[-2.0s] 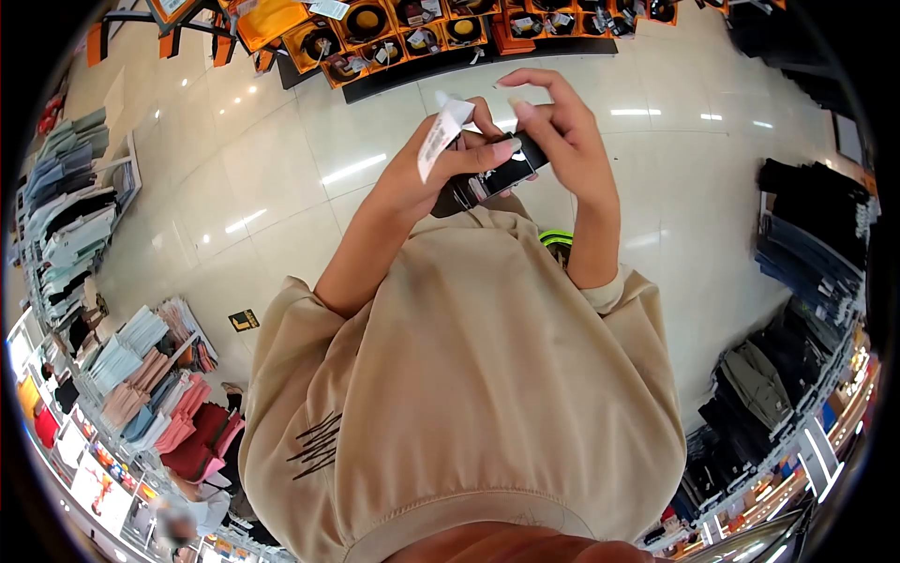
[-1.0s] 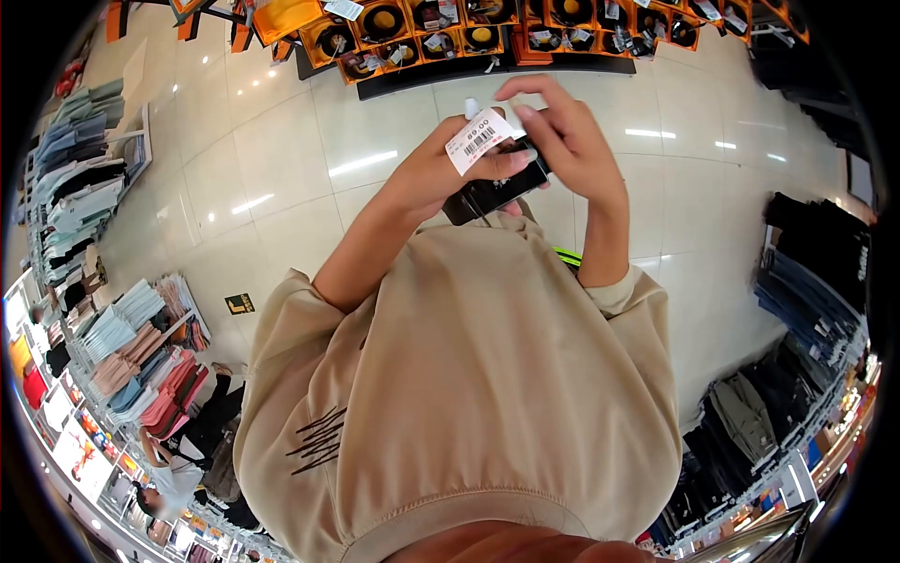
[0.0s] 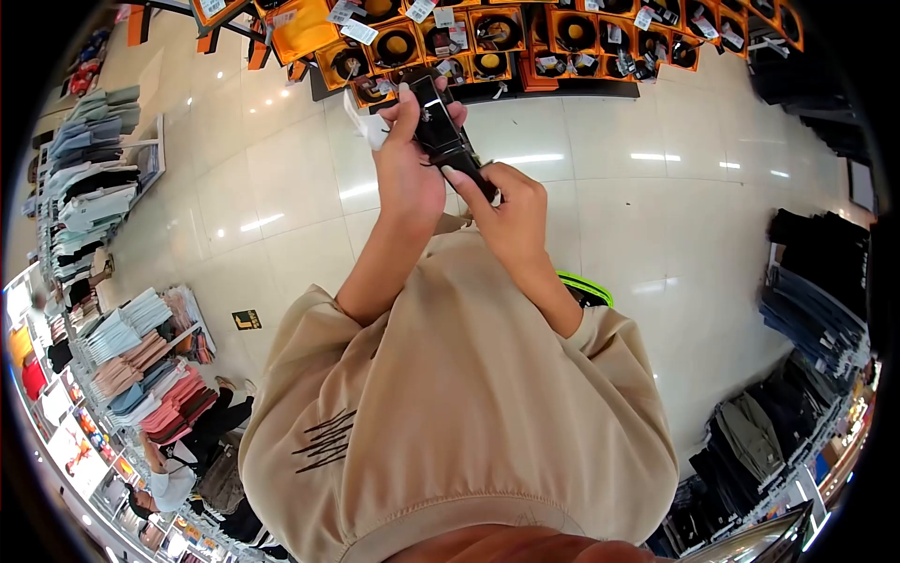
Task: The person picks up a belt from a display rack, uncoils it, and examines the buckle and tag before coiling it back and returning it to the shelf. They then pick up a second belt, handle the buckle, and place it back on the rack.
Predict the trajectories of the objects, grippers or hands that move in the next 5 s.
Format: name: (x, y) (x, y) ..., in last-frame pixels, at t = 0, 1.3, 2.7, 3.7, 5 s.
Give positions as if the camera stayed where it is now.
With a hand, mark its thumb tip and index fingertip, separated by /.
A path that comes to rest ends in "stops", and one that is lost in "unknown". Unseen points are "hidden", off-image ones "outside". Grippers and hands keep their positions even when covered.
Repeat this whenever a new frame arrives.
black belt with emblem buckle and white price tag: (447, 138) (505, 80) (518, 125) (517, 148) (565, 140)
left hand: (399, 92)/(422, 90) (505, 68)/(485, 55) (454, 106)/(446, 98) (492, 136)/(467, 136) (539, 170)/(531, 112)
right hand: (456, 177)/(479, 187) (597, 130)/(598, 100) (670, 78)/(665, 110) (571, 83)/(588, 122) (591, 77)/(606, 89)

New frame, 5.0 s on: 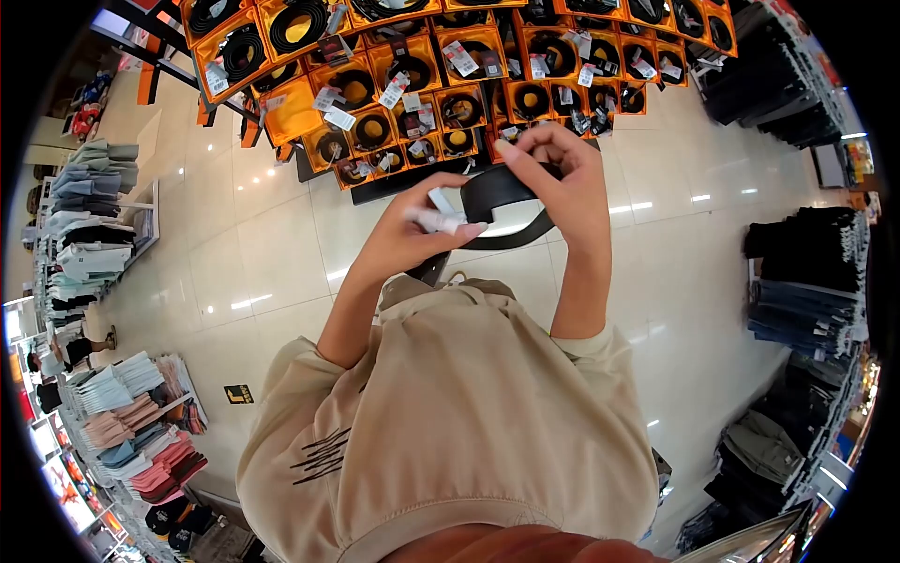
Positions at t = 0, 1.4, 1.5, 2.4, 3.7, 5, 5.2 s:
black belt with emblem buckle and white price tag: (495, 204) (498, 195) (495, 195) (394, 246) (306, 404) (364, 392) (362, 399)
left hand: (479, 232)/(470, 186) (449, 208)/(438, 209) (458, 230)/(447, 217) (383, 255)/(383, 254) (306, 426)/(304, 398) (370, 406)/(352, 389) (366, 402)/(348, 389)
right hand: (506, 151)/(521, 158) (494, 204)/(509, 182) (489, 209)/(503, 186) (389, 267)/(388, 228) (321, 408)/(318, 397) (373, 371)/(378, 385) (356, 387)/(358, 393)

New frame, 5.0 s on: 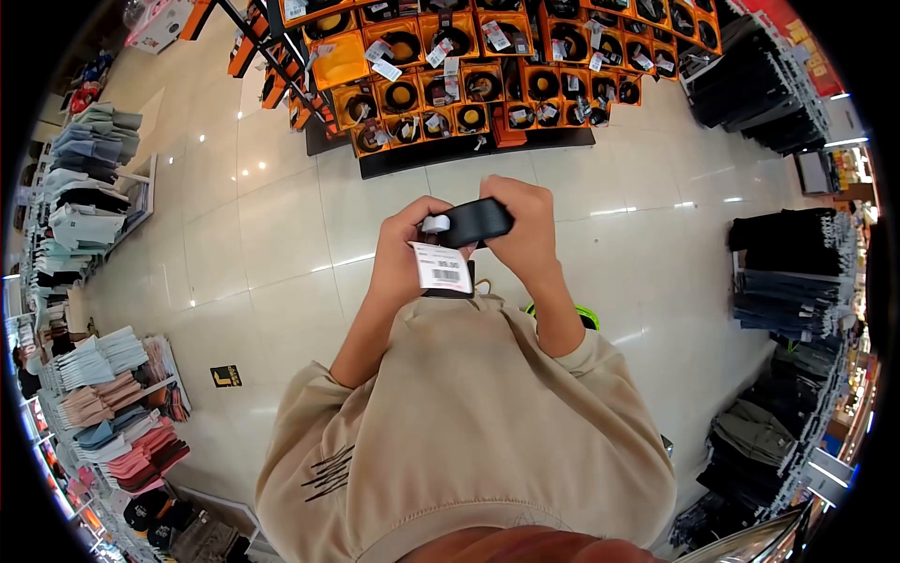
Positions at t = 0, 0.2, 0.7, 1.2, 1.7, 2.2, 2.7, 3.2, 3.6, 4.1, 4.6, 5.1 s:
black belt with emblem buckle and white price tag: (471, 225) (472, 227) (458, 242) (460, 242) (458, 241) (462, 238) (453, 233) (449, 226) (451, 215) (471, 202) (479, 201) (460, 227)
left hand: (473, 245)/(457, 224) (464, 246)/(450, 227) (456, 263)/(440, 239) (456, 267)/(442, 231) (450, 255)/(426, 221) (452, 254)/(433, 231) (441, 249)/(426, 231) (444, 238)/(426, 222) (422, 230)/(403, 200) (354, 203)/(405, 217) (390, 221)/(430, 223) (452, 245)/(412, 203)
right hand: (482, 203)/(493, 208) (475, 205)/(486, 199) (465, 227)/(470, 219) (471, 224)/(484, 224) (470, 223)/(486, 229) (475, 224)/(479, 218) (463, 231)/(469, 225) (458, 226)/(467, 216) (457, 222)/(465, 204) (470, 202)/(484, 217) (482, 210)/(502, 217) (468, 242)/(472, 225)

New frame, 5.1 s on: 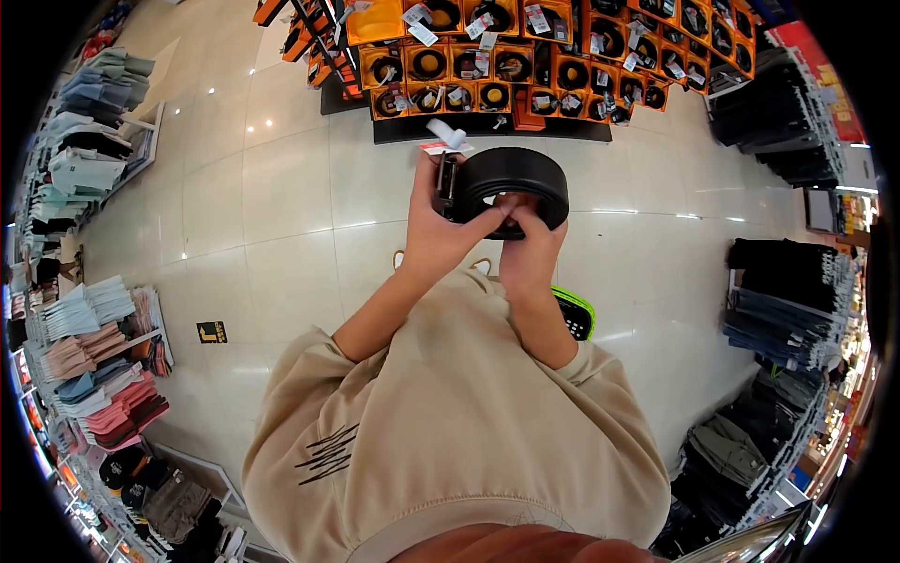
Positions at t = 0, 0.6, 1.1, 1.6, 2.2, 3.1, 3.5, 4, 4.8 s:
black belt with emblem buckle and white price tag: (506, 190) (469, 216) (436, 212) (401, 197) (347, 117) (358, 14) (370, 24) (374, 21) (379, 18)
left hand: (498, 206)/(461, 158) (460, 225)/(461, 173) (418, 211)/(417, 175) (405, 199)/(371, 157) (337, 115)/(313, 112) (362, 14)/(345, 15) (366, 31)/(359, 26) (344, 18)/(371, 28) (466, 59)/(474, 65)
right hand: (510, 207)/(517, 191) (490, 192)/(490, 178) (484, 181)/(479, 157) (414, 181)/(423, 159) (358, 132)/(382, 107) (380, 9)/outside (389, 23)/(389, 18) (341, 20)/(345, 26) (450, 37)/(447, 54)

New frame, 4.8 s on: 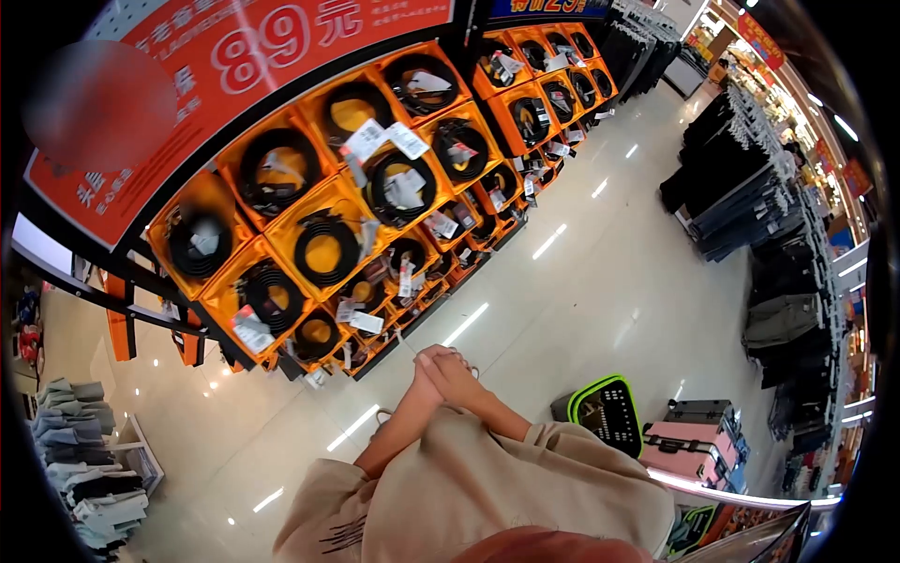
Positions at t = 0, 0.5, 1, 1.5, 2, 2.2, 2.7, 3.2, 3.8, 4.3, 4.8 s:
black belt with glossy black buckle: hidden (552, 147) (552, 147) (552, 147) (552, 147) (552, 147) (570, 135) (589, 153) (634, 207) (661, 214) (661, 204)
left hand: (437, 347)/(451, 351) (568, 321)/(572, 327) (602, 291)/(605, 295) (619, 190)/(621, 197) (556, 125)/(549, 116) (554, 131)/(546, 122) (563, 134)/(557, 129) (584, 157)/(579, 149) (642, 190)/(637, 189) (657, 217)/(648, 212) (657, 202)/(651, 198)
right hand: (426, 361)/(429, 367) (556, 317)/(544, 329) (593, 278)/(581, 289) (611, 188)/(605, 190) (621, 169)/(614, 166) (626, 161)/(619, 158) (633, 159)/(626, 157) (613, 157)/(604, 142) (652, 206)/(647, 203) (698, 201)/(680, 207) (689, 200)/(680, 201)

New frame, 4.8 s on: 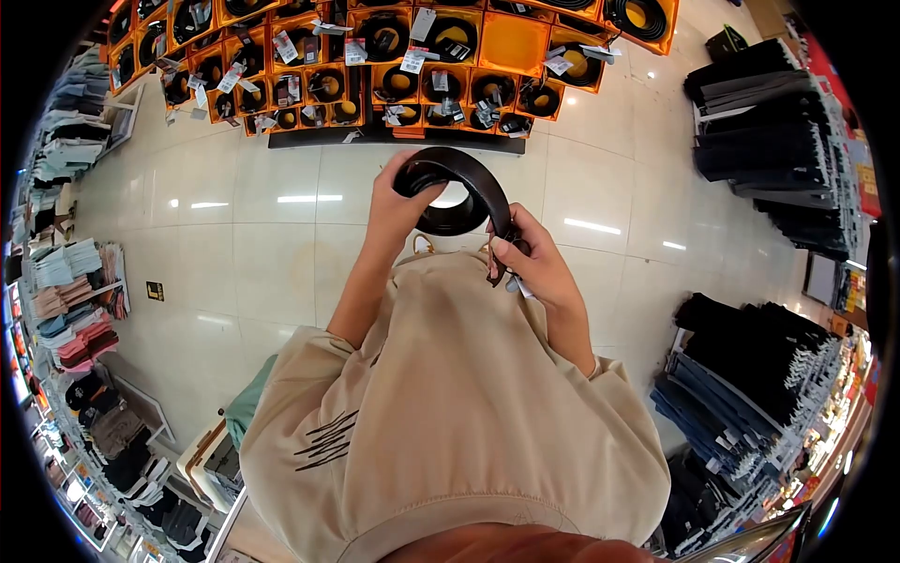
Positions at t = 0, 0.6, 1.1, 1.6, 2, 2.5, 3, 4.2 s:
black belt with glossy black buckle: (453, 193) (494, 184) (505, 189) (515, 224) (500, 223) (510, 243) (523, 263) (507, 249)
left hand: (440, 178)/(430, 160) (461, 176)/(473, 176) (484, 190)/(487, 168) (504, 224)/(521, 200) (480, 227)/(493, 200) (493, 247)/(501, 215) (507, 266)/(505, 227) (498, 246)/(474, 217)
right hand: (492, 240)/(492, 229) (519, 207)/(547, 169) (535, 211)/(562, 181) (535, 242)/(536, 207) (563, 255)/(568, 218) (565, 287)/(619, 240) (563, 273)/(573, 237) (581, 230)/(568, 197)

